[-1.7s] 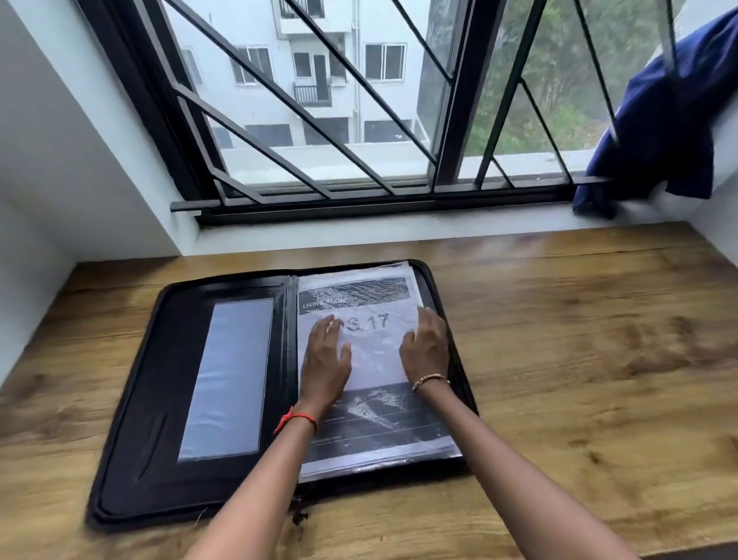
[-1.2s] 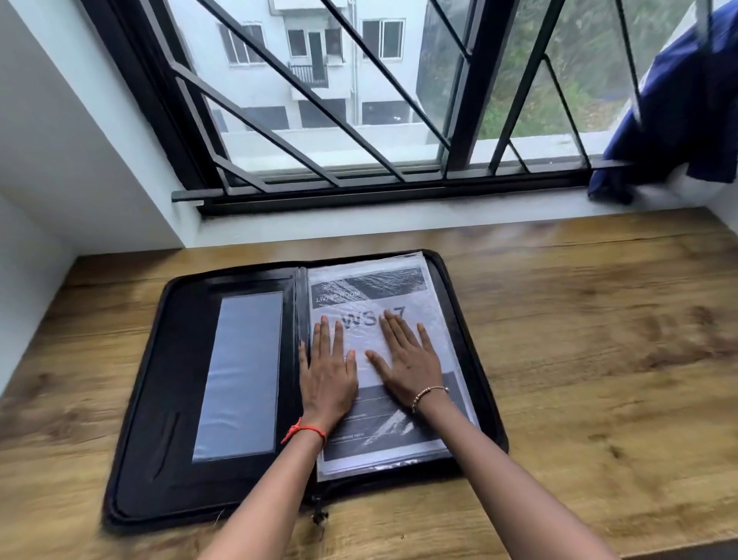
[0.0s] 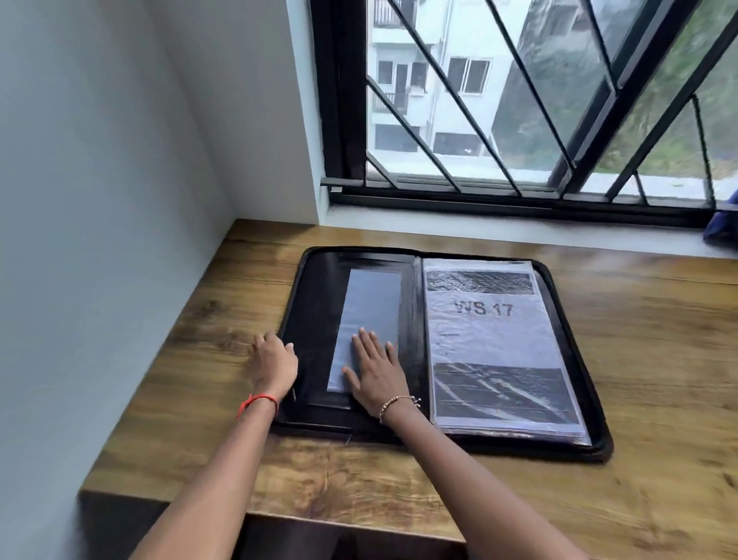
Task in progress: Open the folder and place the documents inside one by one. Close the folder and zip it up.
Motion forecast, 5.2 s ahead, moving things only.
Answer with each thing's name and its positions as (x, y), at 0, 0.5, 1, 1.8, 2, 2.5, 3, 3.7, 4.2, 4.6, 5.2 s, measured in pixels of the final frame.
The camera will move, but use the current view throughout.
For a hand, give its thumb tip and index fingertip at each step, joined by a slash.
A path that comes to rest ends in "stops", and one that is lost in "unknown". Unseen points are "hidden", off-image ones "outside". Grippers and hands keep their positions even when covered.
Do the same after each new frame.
black zip folder with brown spine: (424, 350) (421, 350) (450, 338) (516, 342) (509, 347) (499, 351) (497, 350) (510, 351) (509, 351) stops
left hand: (288, 346)/(273, 343) (275, 327)/(279, 338) (388, 233)/(401, 246) (568, 348)/(574, 336) (560, 368)/(565, 343) (553, 388)/(543, 369) (549, 392)/(539, 379) (500, 399)/(508, 369) (507, 410)/(510, 370) (518, 407)/(501, 383) (520, 397)/(503, 383)
right hand: (345, 361)/(357, 331) (345, 358)/(357, 325) (405, 281)/(409, 273) (608, 335)/(596, 339) (590, 350)/(592, 347) (581, 367)/(578, 370) (578, 373)/(577, 369) (469, 450)/(467, 452) (458, 451)/(455, 459) (453, 451)/(457, 462) (484, 452)/(495, 450)

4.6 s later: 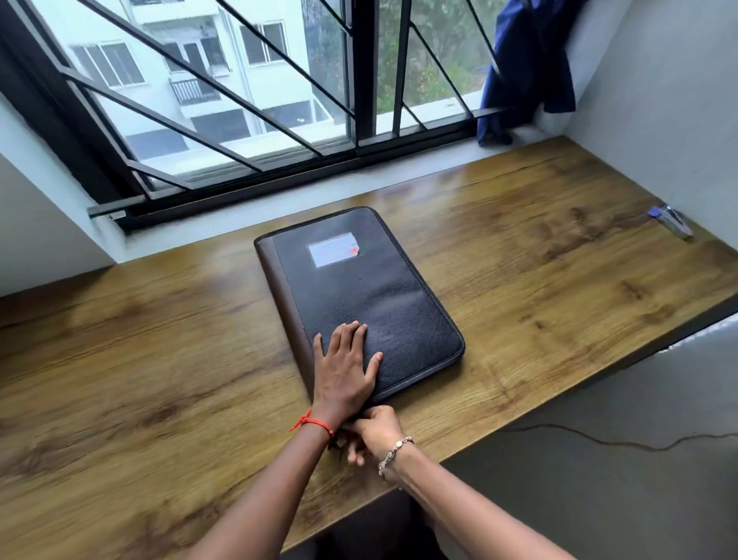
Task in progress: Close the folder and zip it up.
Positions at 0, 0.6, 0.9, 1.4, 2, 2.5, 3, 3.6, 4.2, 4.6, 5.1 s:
black zip folder with brown spine: (355, 306) (361, 300) (364, 301) (367, 305) (369, 301) (360, 300) (360, 300) (359, 300) (358, 297) stops
left hand: (378, 355)/(363, 339) (379, 344)/(364, 339) (407, 326)/(392, 298) (465, 328)/(443, 290) (458, 324)/(433, 289) (437, 298)/(404, 278) (440, 290)/(397, 261) (413, 250)/(377, 223) (397, 233)/(366, 213) (393, 236)/(365, 212) (364, 240)/(332, 218)
right hand: (339, 426)/(341, 437) (366, 409)/(371, 405) (392, 397)/(396, 392) (437, 370)/(434, 361) (458, 328)/(451, 326) (424, 284)/(426, 282) (409, 258)/(406, 253) (384, 229)/(384, 226) (370, 213)/(370, 208) (369, 212)/(367, 211) (345, 213)/(345, 216)

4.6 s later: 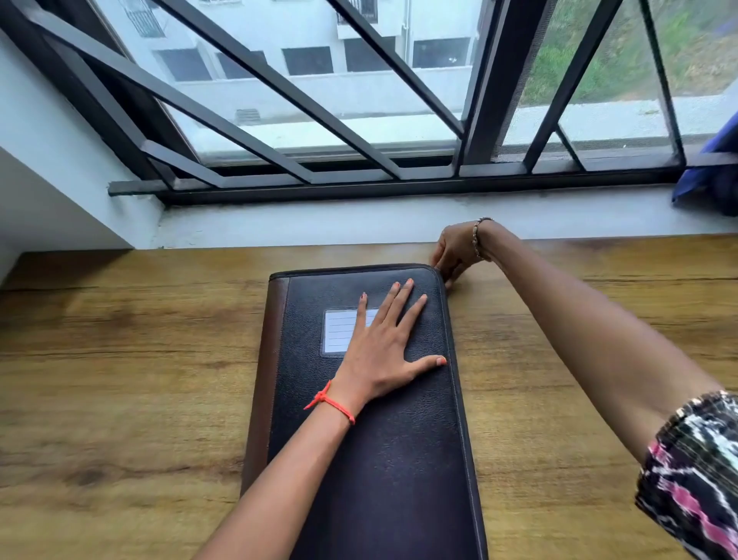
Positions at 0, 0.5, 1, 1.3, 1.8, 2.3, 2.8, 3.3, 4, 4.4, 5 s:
black zip folder with brown spine: (363, 413) (376, 409) (386, 402) (389, 401) (394, 399) (391, 396) (376, 397) (366, 386) (375, 383) (361, 363) (361, 363)
left hand: (446, 357)/(424, 289) (400, 343)/(375, 282) (366, 340)/(334, 281) (364, 342)/(330, 285) (365, 342)/(330, 287) (367, 344)/(331, 289) (336, 351)/(317, 312) (332, 472)/(315, 428) (334, 467)/(312, 413) (382, 522)/(368, 457) outside
right hand: (438, 276)/(432, 282) (406, 266)/(399, 277) (354, 263)/(344, 270) (322, 269)/(317, 275) (290, 271)/(285, 274) (285, 272)/(283, 275) (338, 351)/(350, 311) (349, 487)/(393, 401) (351, 462)/(393, 406) (398, 530)/(431, 460) outside

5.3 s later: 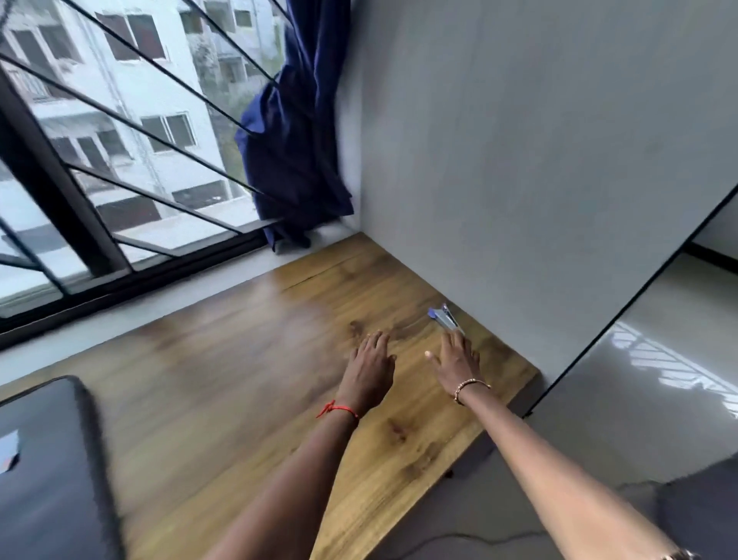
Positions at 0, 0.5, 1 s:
blue and silver stapler: (446, 321) (444, 316) (330, 315)
left hand: (391, 353)/(385, 332) (404, 339)/(397, 322) (305, 342)/(295, 330)
right hand: (428, 352)/(440, 335) (442, 327)/(452, 314) (331, 321)/(339, 311)

